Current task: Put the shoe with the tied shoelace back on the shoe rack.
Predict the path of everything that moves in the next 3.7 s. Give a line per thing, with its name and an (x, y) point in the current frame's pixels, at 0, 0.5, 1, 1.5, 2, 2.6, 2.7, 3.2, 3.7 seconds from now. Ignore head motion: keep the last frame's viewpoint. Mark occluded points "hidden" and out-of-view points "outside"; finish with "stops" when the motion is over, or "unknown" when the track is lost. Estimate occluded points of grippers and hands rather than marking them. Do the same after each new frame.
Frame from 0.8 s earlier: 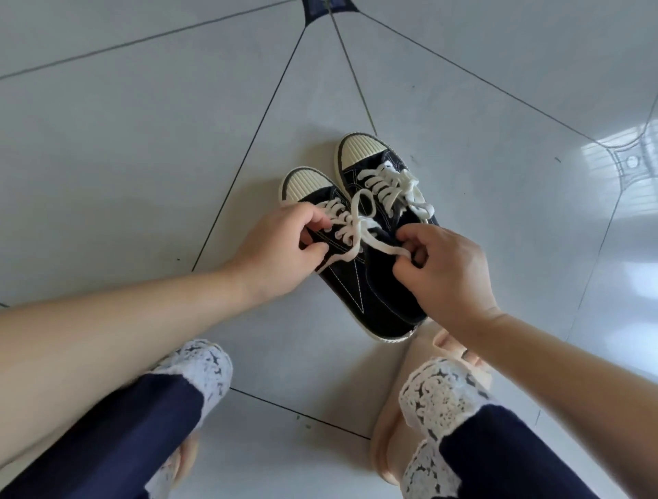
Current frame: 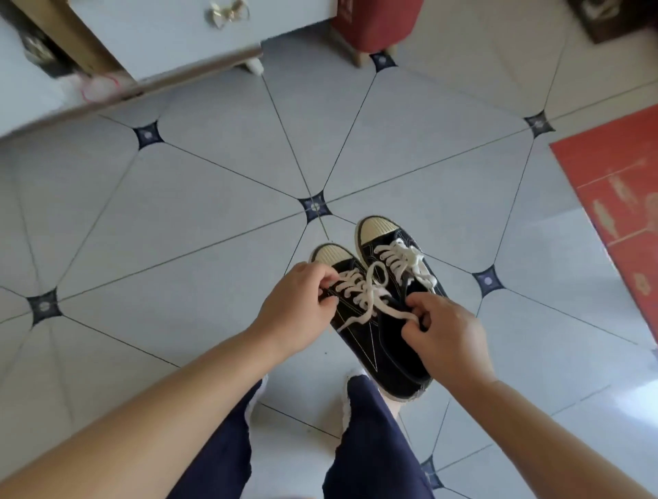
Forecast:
pair of black canvas sneakers with white laces: (382, 300) hidden hidden hidden outside outside outside outside outside

